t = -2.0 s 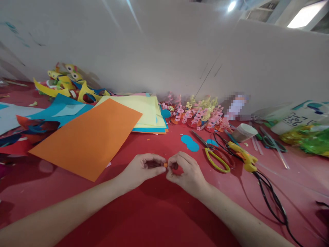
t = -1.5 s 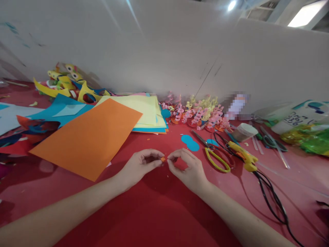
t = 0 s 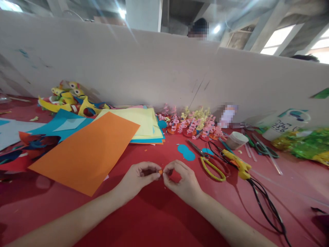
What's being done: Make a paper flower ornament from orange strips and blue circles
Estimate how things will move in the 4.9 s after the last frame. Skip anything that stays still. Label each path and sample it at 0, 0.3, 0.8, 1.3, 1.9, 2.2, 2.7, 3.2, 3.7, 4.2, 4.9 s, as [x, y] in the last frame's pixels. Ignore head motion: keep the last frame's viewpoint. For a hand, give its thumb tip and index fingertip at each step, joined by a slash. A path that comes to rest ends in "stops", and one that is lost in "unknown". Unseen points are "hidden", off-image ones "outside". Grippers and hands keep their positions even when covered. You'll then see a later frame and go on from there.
left hand: [161, 175]/[161, 172] [161, 179]/[161, 175] [158, 177]/[159, 176] [157, 177]/[158, 180] [158, 176]/[158, 177] [157, 175]/[158, 176] [154, 176]/[157, 180] [159, 177]/[160, 170] [159, 178]/[161, 175] [159, 172]/[161, 167] [159, 170]/[160, 168]

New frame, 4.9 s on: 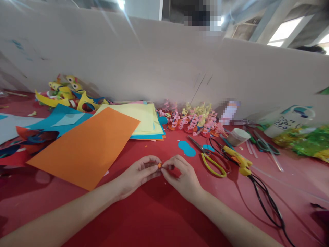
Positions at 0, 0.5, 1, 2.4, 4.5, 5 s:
small orange paper coil: [160, 165] [161, 168] [161, 171] [176, 153] stops
large orange paper sheet: [87, 149] [87, 149] [87, 149] [105, 138] [107, 131] [107, 131]
light blue paper square: [68, 119] [68, 119] [68, 119] [68, 119] [129, 114] [156, 149]
left hand: [159, 166]/[160, 164] [159, 171]/[160, 168] [160, 174]/[161, 172] [126, 149]/[135, 140] [129, 114]/[127, 119] [163, 162]/[163, 158]
right hand: [166, 169]/[164, 170] [168, 169]/[165, 171] [168, 172]/[165, 173] [180, 155]/[181, 152] [178, 148]/[175, 151] [170, 157]/[169, 158]

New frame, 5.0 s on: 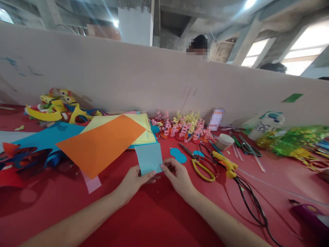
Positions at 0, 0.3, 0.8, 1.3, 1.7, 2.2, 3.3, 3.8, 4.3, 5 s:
light blue paper square: [150, 158] [144, 155] [144, 157] [144, 159] [143, 159] [143, 159] [145, 160] stops
left hand: [156, 170]/[156, 167] [154, 166]/[156, 165] [155, 170]/[157, 168] [156, 171]/[158, 169] [155, 170]/[157, 169] [156, 171]/[157, 170] [156, 172]/[158, 172] [156, 174]/[159, 173] [154, 172]/[157, 170] [155, 174]/[158, 174]
right hand: [162, 165]/[162, 167] [162, 166]/[159, 166] [160, 168]/[159, 167] [160, 168]/[159, 170] [161, 167]/[160, 169] [160, 169]/[160, 171] [159, 170]/[162, 171] [159, 171]/[164, 174] [159, 170]/[160, 172] [158, 171]/[163, 174]

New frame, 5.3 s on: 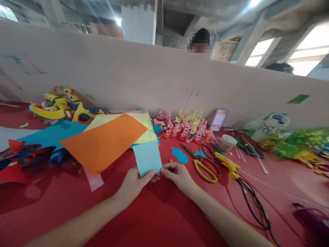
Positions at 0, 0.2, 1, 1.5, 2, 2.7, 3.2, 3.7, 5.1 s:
light blue paper square: [148, 158] [150, 158] [152, 160] [151, 160] [154, 158] [152, 158] [154, 160] [154, 160] [155, 162]
left hand: [156, 171]/[159, 172] [155, 171]/[157, 174] [159, 178]/[158, 182] [160, 179]/[161, 174] [157, 173]/[155, 178] [160, 177]/[159, 178] [159, 177]/[157, 182] stops
right hand: [160, 170]/[161, 172] [160, 171]/[162, 173] [160, 171]/[167, 174] [159, 174]/[165, 177] [159, 172]/[161, 174] [158, 174]/[162, 175] stops

